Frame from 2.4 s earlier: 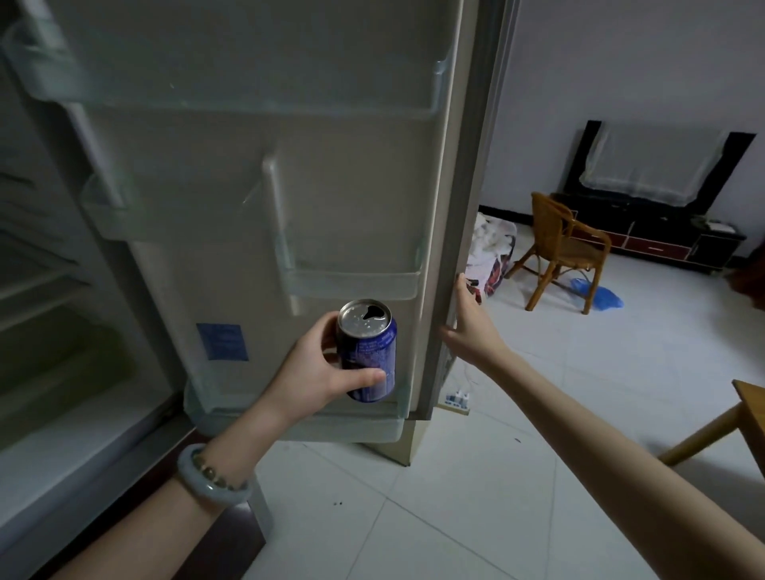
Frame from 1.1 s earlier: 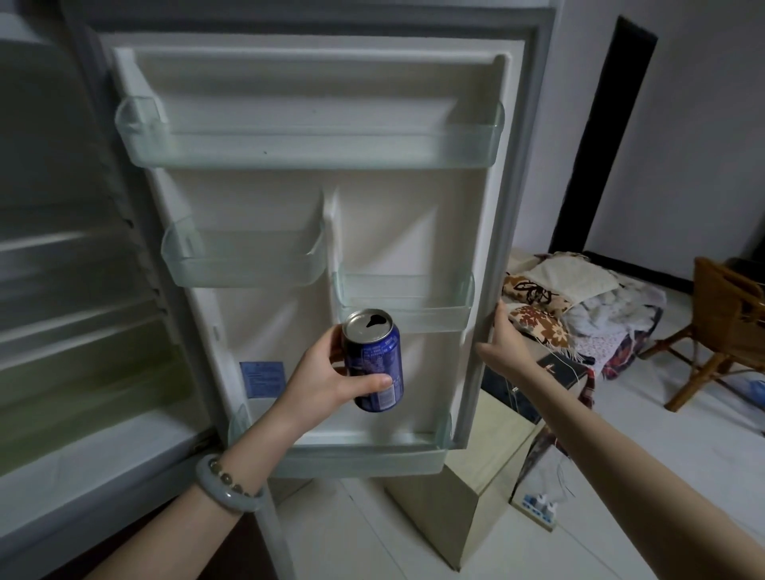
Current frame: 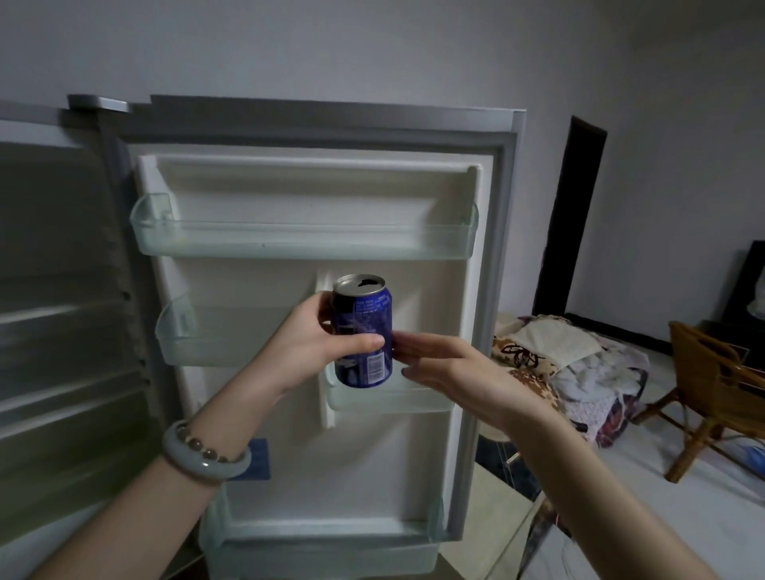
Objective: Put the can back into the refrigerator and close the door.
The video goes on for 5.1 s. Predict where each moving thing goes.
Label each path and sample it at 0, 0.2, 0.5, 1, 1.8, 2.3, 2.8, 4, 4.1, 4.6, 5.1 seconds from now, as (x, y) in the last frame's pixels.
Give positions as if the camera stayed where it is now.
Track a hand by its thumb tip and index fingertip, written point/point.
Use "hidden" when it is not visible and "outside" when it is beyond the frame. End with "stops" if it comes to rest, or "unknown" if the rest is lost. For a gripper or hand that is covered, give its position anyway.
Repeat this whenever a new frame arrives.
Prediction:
blue drink can: (362, 331) (369, 322) (370, 336) (369, 354) (360, 355) (360, 355) (360, 355) (360, 355) (360, 355) hidden hidden
upper refrigerator door: (317, 329) (317, 329) (317, 329) (317, 329) (317, 329) (317, 329) (387, 330) outside outside outside outside
left hand: (383, 344)/(365, 305) (389, 336)/(364, 300) (390, 344)/(354, 315) (388, 363)/(352, 333) (372, 382)/(327, 329) (452, 441)/(442, 378) (470, 424)/(455, 378) outside outside unknown
right hand: (411, 373)/(383, 334) (410, 365)/(382, 329) (418, 372)/(379, 340) (406, 374)/(376, 362) (424, 368)/(409, 337) (504, 426)/(499, 374) (506, 417)/(503, 372) outside outside outside outside

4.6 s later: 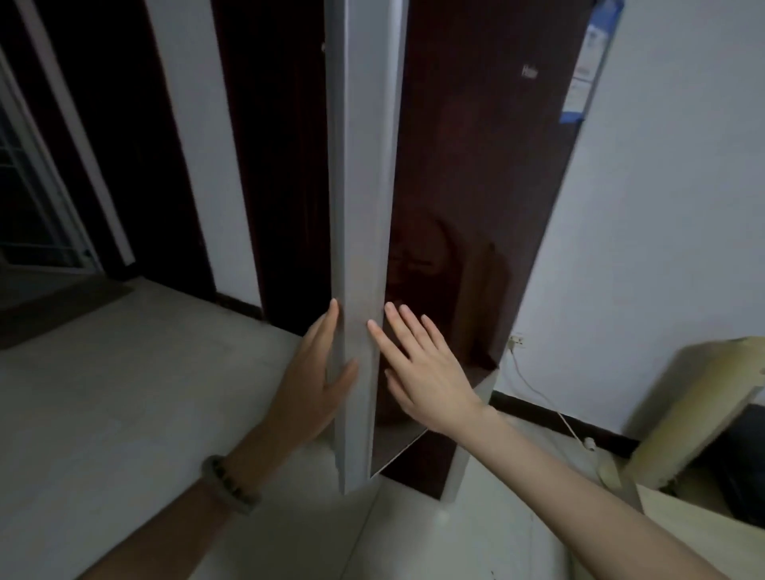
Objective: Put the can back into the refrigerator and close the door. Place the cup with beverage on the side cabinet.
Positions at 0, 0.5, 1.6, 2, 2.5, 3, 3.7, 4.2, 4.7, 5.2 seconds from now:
upper refrigerator door: (448, 203) (399, 162) (377, 145) (372, 141) (350, 148) (350, 148) (350, 148) hidden hidden hidden
left hand: (364, 356)/(336, 298) (287, 256)/(284, 234) (318, 206)/(315, 191) (324, 216)/(325, 188) (316, 219)/(319, 192) (344, 277)/(367, 250) (263, 579)/outside unknown
right hand: (390, 369)/(377, 319) (330, 306)/(314, 262) (335, 234)/(338, 214) (341, 230)/(342, 209) (337, 235)/(341, 211) (356, 295)/(384, 275) outside unknown

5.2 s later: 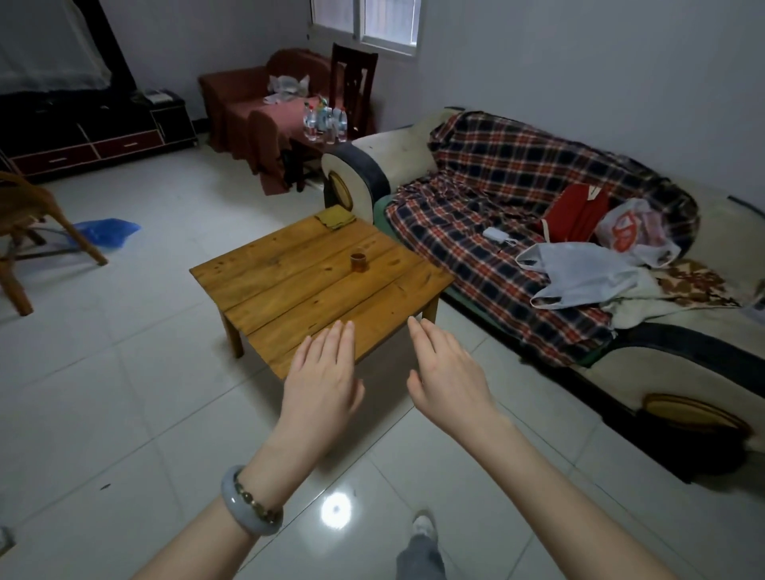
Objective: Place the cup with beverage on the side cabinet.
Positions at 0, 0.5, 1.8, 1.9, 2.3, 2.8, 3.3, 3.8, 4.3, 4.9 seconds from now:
clear plastic cup of beverage: (359, 261) (359, 261) (359, 261) (359, 261) (359, 261) (357, 254) (340, 223) (306, 209) (242, 320) outside
left hand: (356, 394)/(342, 334) (395, 282)/(379, 245) (356, 257)/(342, 243) (359, 261)/(345, 248) (364, 269)/(345, 262) (368, 252)/(350, 249) (356, 221)/(333, 216) (325, 206)/(296, 202) (266, 306)/(222, 319) (71, 538)/outside
right hand: (413, 367)/(412, 315) (437, 258)/(429, 225) (376, 227)/(365, 217) (375, 235)/(365, 226) (369, 264)/(360, 256) (365, 256)/(355, 250) (353, 226)/(339, 225) (317, 211)/(301, 222) (267, 291)/(247, 326) (86, 497)/(49, 569)

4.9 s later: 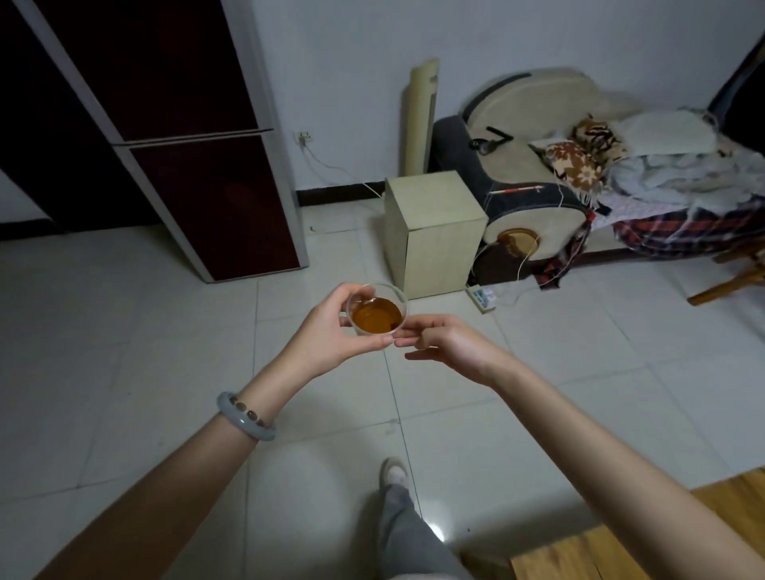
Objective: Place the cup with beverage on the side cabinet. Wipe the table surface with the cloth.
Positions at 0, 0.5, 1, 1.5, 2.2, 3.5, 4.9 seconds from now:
clear plastic cup of beverage: (377, 312) (369, 188) (369, 130) (377, 93) (437, 91) (436, 184) hidden
left hand: (391, 338)/(376, 289) (381, 203)/(368, 174) (375, 142)/(370, 121) (378, 100)/(381, 90) (433, 98)/(442, 87) (433, 186)/(443, 186) (432, 126)/(455, 120)
right hand: (419, 346)/(390, 329) (398, 213)/(379, 207) (386, 153)/(376, 145) (385, 113)/(381, 111) (441, 108)/(440, 103) (433, 188)/(438, 186) (447, 117)/(465, 115)

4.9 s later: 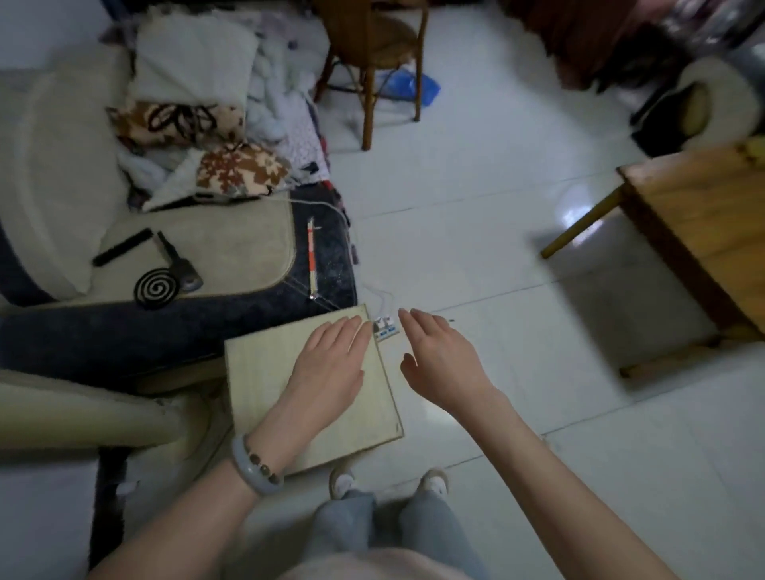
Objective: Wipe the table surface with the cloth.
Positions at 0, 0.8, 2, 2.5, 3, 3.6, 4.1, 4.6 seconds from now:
left hand: (352, 389)/(359, 334) outside outside outside outside outside outside outside/(761, 175)
right hand: (415, 352)/(404, 311) outside outside outside outside outside outside outside/(761, 150)

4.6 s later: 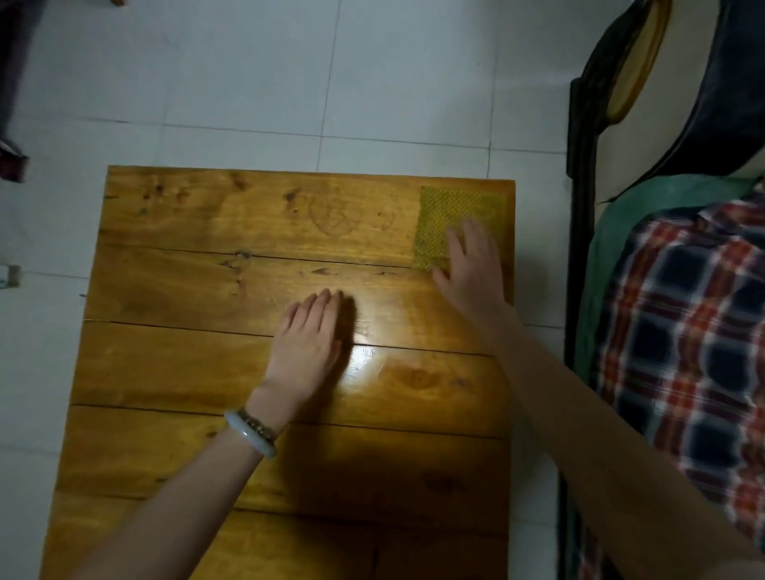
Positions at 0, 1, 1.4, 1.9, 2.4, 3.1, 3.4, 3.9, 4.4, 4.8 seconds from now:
yellow-green cloth: (459, 227) (430, 288) (406, 390) (338, 470) (365, 392) (325, 384) (359, 433) (290, 403) (337, 363) (349, 455)
left hand: (331, 350)/(329, 301) (291, 420)/(287, 378) (300, 510)/(272, 438) (279, 555)/(250, 473) (289, 521)/(263, 454) (265, 505)/(241, 446) (255, 496)/(223, 425) (264, 497)/(225, 426) (263, 499)/(225, 426) (263, 493)/(226, 429)
right hand: (436, 269)/(452, 233) (401, 316)/(406, 275) (374, 426)/(380, 380) (318, 520)/(315, 470) (326, 419)/(339, 375) (296, 422)/(299, 375) (348, 489)/(323, 447) (283, 451)/(267, 408) (305, 388)/(307, 347) (352, 515)/(327, 468)

